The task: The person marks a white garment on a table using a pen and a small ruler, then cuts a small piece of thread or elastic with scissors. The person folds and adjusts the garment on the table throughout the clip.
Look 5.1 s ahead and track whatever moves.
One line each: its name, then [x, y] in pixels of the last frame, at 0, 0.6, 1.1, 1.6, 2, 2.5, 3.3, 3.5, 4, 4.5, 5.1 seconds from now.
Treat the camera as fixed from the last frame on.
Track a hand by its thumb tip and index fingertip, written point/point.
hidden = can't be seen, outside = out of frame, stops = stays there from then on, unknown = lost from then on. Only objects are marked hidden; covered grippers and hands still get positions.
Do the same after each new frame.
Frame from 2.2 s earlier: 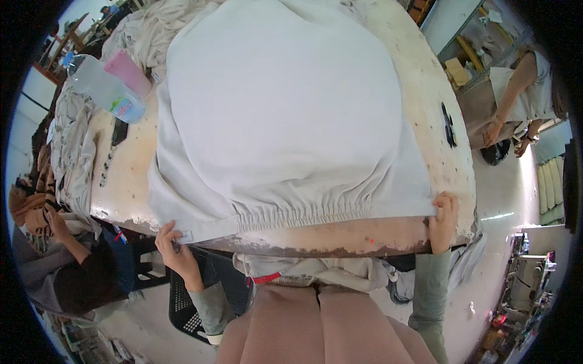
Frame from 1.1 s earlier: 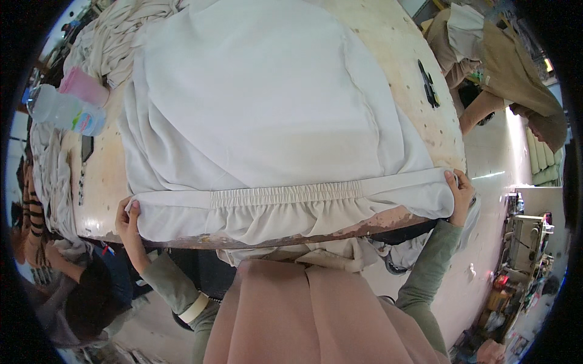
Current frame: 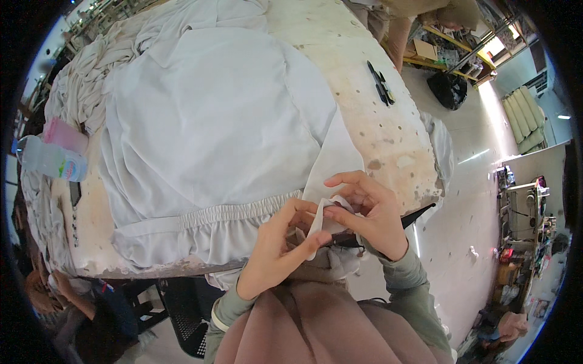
white garment with elastic waistband: [228, 150] [223, 149] [221, 147] [214, 135] [202, 152] [211, 118] [226, 119] [229, 114] [225, 113] [222, 111] [201, 100]
left hand: [322, 227]/[318, 211] [178, 245]/[172, 243] [133, 249]/[129, 246] [133, 213]/[134, 201] [40, 232]/[40, 233] [243, 144]/[238, 126] [254, 162]/[249, 145] [226, 187]/[222, 166] [150, 200]/[143, 194] [253, 165]/[250, 152] [75, 185]/[75, 178]
right hand: [331, 210]/[328, 191] [421, 130]/[418, 127] [432, 128]/[431, 126] [444, 138]/[443, 137] [460, 213]/[452, 211] [268, 136]/[259, 125] [281, 136]/[284, 131] [327, 92]/[329, 87] [335, 88]/[340, 85] [275, 152]/[274, 149] [341, 135]/[346, 140]

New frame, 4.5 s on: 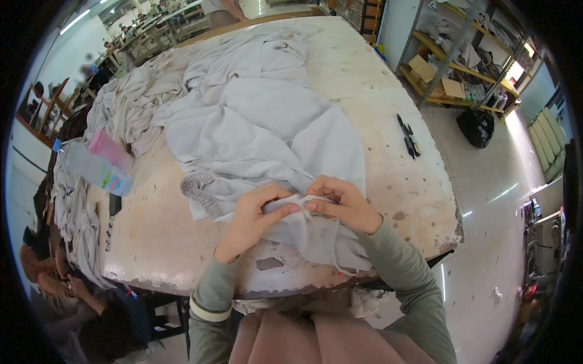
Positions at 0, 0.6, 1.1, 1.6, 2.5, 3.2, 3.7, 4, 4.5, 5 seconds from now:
white garment with elastic waistband: [269, 164] [252, 154] [244, 157] [241, 163] [239, 168] [246, 173] [248, 181] [244, 177] [253, 173] [244, 163]
left hand: [292, 212]/[291, 201] [126, 202]/[126, 197] [113, 196]/[112, 199] [132, 204]/[128, 203] [217, 242]/[209, 236] [265, 273]/[254, 257] outside/[327, 355] [281, 345]/[298, 347] [248, 186]/[245, 169] [226, 180]/[225, 166]
right hand: [312, 204]/[311, 201] [369, 190]/[374, 194] [408, 138]/[409, 155] [432, 130]/[416, 127] [265, 224]/[257, 214] [332, 133]/[327, 134] [320, 150]/[317, 144] [323, 147]/[321, 145] [329, 130]/[333, 127] [261, 197]/[259, 190]

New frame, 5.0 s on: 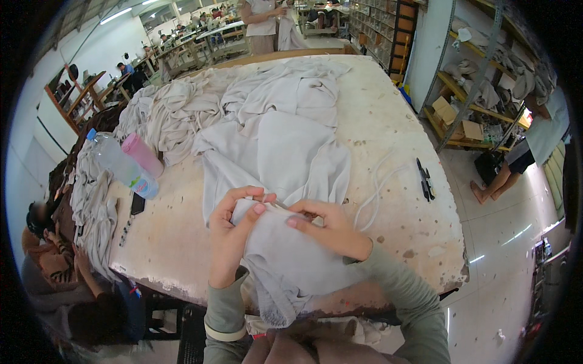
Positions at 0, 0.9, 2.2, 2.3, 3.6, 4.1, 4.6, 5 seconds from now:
white garment with elastic waistband: [278, 191] [274, 206] [267, 195] [266, 190] [272, 188] [270, 188] [278, 189] [277, 193]
left hand: [261, 204]/[261, 192] [143, 214]/[145, 209] [332, 210]/[331, 187] [332, 206]/[330, 191] [328, 189]/[329, 195] [330, 193]/[329, 192] [343, 205]/[347, 205] [318, 255]/[327, 248]
right hand: [289, 223]/[287, 217] [369, 212]/[369, 210] [339, 205]/[328, 184] [343, 206]/[333, 185] [340, 181]/[335, 182] [336, 191]/[336, 183] [357, 164]/[352, 163] [433, 133]/[427, 131]

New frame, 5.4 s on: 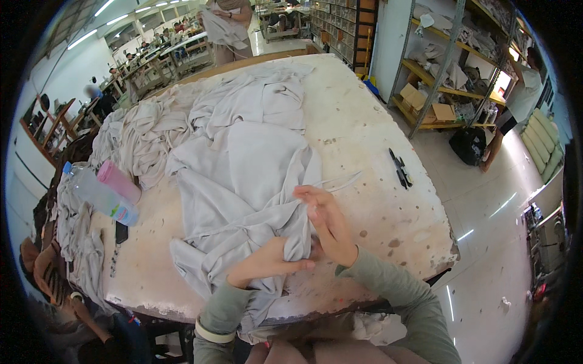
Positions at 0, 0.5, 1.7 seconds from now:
white garment with elastic waistband: [246, 205] [246, 212] [252, 216]
left hand: [307, 261]/[310, 225] [299, 237]/[295, 222] [245, 258]/[240, 242]
right hand: [309, 217]/[307, 210] [307, 213]/[300, 213] [372, 162]/[368, 159]

